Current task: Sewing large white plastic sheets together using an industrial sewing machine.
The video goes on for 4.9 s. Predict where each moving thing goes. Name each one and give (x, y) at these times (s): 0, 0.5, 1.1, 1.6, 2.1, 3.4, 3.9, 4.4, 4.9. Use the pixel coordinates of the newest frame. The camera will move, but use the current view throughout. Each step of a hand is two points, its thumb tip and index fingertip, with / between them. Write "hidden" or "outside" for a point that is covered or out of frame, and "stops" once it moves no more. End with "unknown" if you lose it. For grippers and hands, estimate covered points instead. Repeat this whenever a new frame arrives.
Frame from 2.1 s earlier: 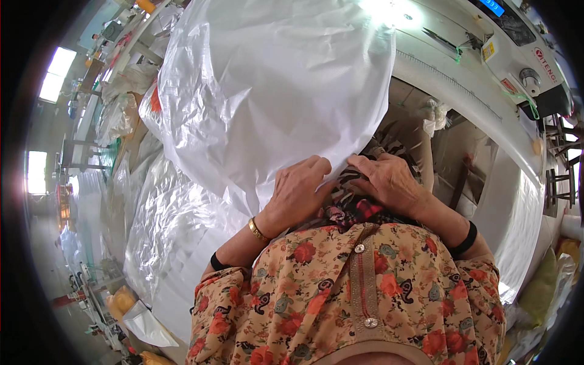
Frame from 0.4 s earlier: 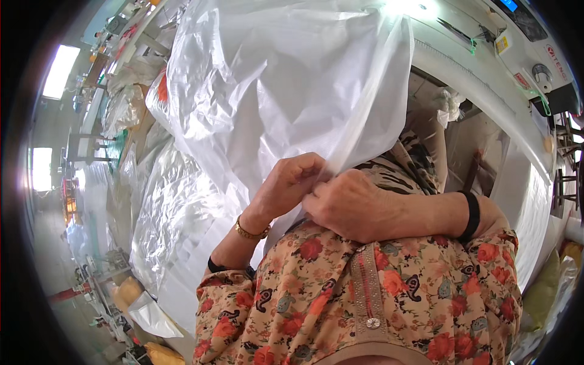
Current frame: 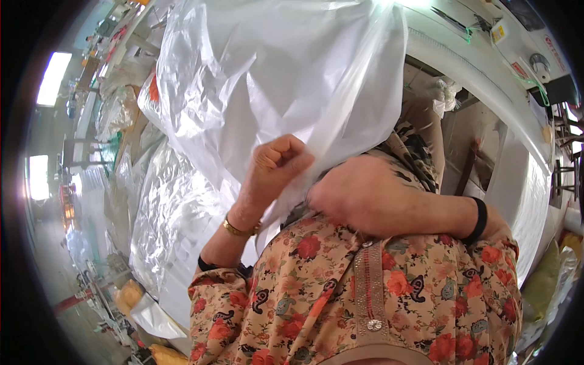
large layered white plastic sheet: (278, 91) (278, 94) (261, 94) (270, 91) (266, 41) (270, 74) (267, 63) (268, 49) (260, 46)
left hand: (308, 155)/(305, 158) (265, 126)/(259, 132) (314, 160)/(314, 160) (306, 156)/(302, 163) (295, 141)/(289, 138) (368, 185)/(365, 180) (364, 182)/(363, 178) (363, 183)/(362, 181) (358, 136)/(355, 133)
right hand: (330, 200)/(335, 196) (350, 147)/(346, 147) (313, 189)/(322, 185) (312, 193)/(324, 187) (318, 63)/(316, 63) outside/(406, 2) (396, 11)/(403, 14) (394, 28)/(392, 27) (393, 8)/(391, 6)

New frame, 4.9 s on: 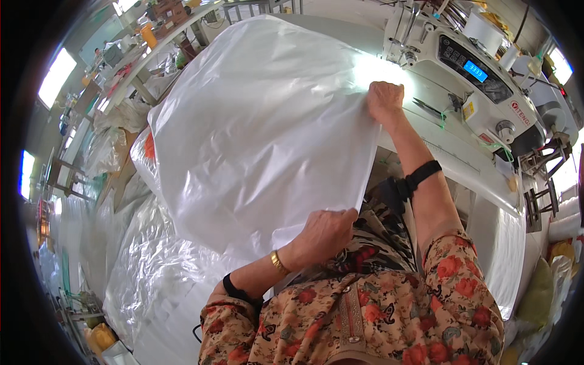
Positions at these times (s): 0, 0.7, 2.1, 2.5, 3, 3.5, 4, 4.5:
large layered white plastic sheet: (265, 137) (264, 134) (267, 130) (271, 115) (263, 144) (258, 160) (261, 164) (257, 172)
left hand: (348, 225)/(346, 223) (355, 201)/(352, 200) (367, 182)/(365, 178) (371, 151)/(365, 148) (323, 82)/(332, 86) (272, 92)/(281, 92) (269, 100)/(282, 102) (261, 105)/(274, 106)
right hand: (379, 99)/(377, 97) (382, 101)/(378, 100) (378, 122)/(376, 120) (371, 104)/(369, 104) (378, 97)/(378, 94) (376, 111)/(382, 99) (367, 167)/(353, 170) (371, 169)/(350, 171)

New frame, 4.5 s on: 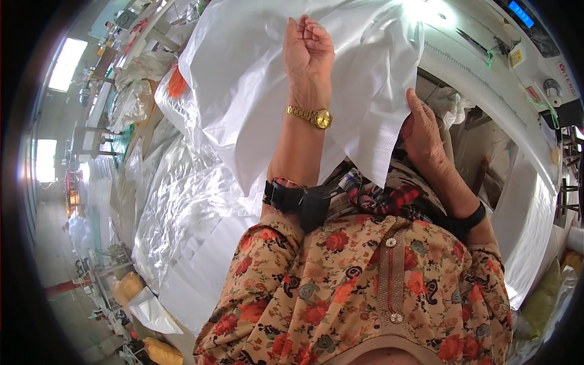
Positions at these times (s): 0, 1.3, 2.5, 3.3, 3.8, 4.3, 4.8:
large layered white plastic sheet: (283, 87) (303, 58) (332, 68) (332, 65) (327, 62) (318, 78) (312, 105)
left hand: (286, 19)/(301, 19) (358, 43)/(358, 32) (339, 20)/(334, 2) (340, 93)/(351, 78) (375, 107)/(365, 107) (363, 91)/(362, 91) (264, 60)/(266, 58)
right hand: (412, 90)/(389, 92) (358, 143)/(357, 145) (425, 134)/(426, 125) (420, 141)/(430, 135) (444, 121)/(438, 120) (430, 122)/(427, 134) (390, 157)/(383, 164)

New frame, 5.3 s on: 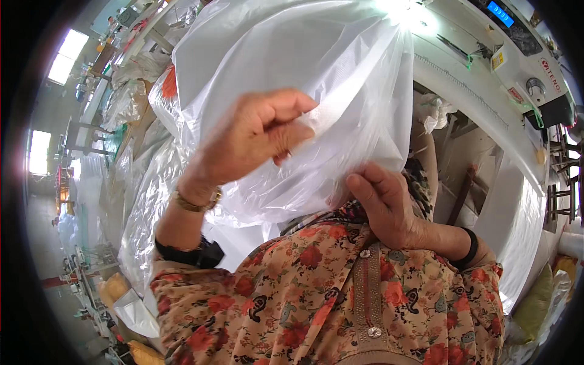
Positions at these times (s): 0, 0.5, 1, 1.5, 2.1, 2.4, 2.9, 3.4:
large layered white plastic sheet: (292, 96) (289, 110) (288, 103) (301, 78) (299, 78) (297, 86) (288, 92) (291, 92)
left hand: (307, 127)/(315, 121) (325, 157)/(321, 164) (318, 147)/(317, 154) (319, 136)/(315, 142) (316, 151)/(313, 157) (321, 144)/(316, 154) (312, 134)/(309, 143) (306, 129)/(301, 139)
right hand: (353, 176)/(346, 186) (309, 225)/(322, 219) (372, 148)/(366, 163) (354, 155)/(354, 163) (305, 194)/(299, 199) (333, 178)/(329, 174) (318, 157)/(314, 168) (314, 160)/(302, 165)

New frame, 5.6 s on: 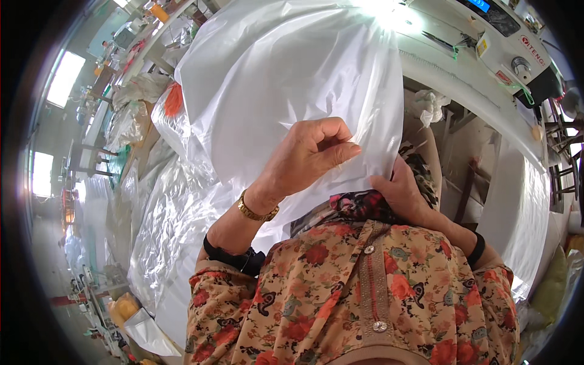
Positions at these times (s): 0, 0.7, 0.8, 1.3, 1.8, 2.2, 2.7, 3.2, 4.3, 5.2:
large layered white plastic sheet: (292, 100) (285, 105) (285, 110) (288, 109) (281, 54) (279, 64) (277, 84) (286, 80) (285, 68) (284, 66)
left hand: (357, 148)/(338, 154) (368, 162)/(356, 164) (364, 164)/(356, 164) (348, 160)/(342, 164) (316, 109)/(313, 109) (338, 172)/(336, 172) (355, 172)/(354, 172) (380, 168)/(380, 168) (370, 181)/(369, 179) (372, 123)/(371, 115)
right hand: (374, 174)/(371, 157) (372, 182)/(376, 179) (369, 184)/(374, 181) (353, 189)/(361, 178) (303, 106)/(307, 100) (369, 72)/(362, 76) (392, 27)/(399, 29) (392, 25)/(404, 31) (392, 41)/(391, 42) (394, 36)/(394, 36)

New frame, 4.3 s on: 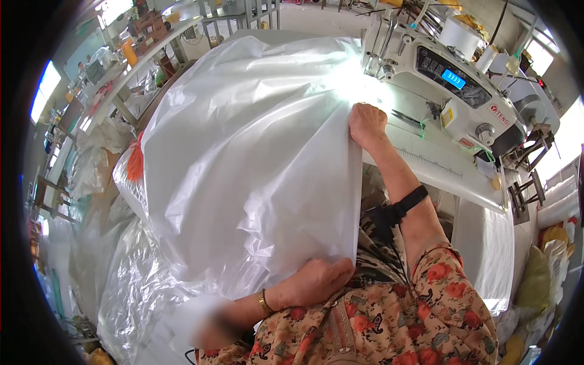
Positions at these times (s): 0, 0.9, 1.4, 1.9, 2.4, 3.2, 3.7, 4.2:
large layered white plastic sheet: (255, 160) (253, 154) (259, 139) (264, 132) (267, 129) (268, 128) (270, 126) (266, 135)
left hand: (347, 276)/(346, 274) (345, 221)/(343, 212) (353, 190)/(348, 186) (356, 182)/(351, 181) (364, 183)/(360, 182) (356, 160)/(351, 157) (357, 178)/(354, 173) (234, 133)/(222, 122)
right hand: (360, 120)/(358, 121) (361, 114)/(361, 113) (361, 114)/(359, 111) (356, 115)/(363, 115) (360, 128)/(360, 127) (354, 113)/(351, 114) (365, 131)/(366, 124) (356, 127)/(356, 126)

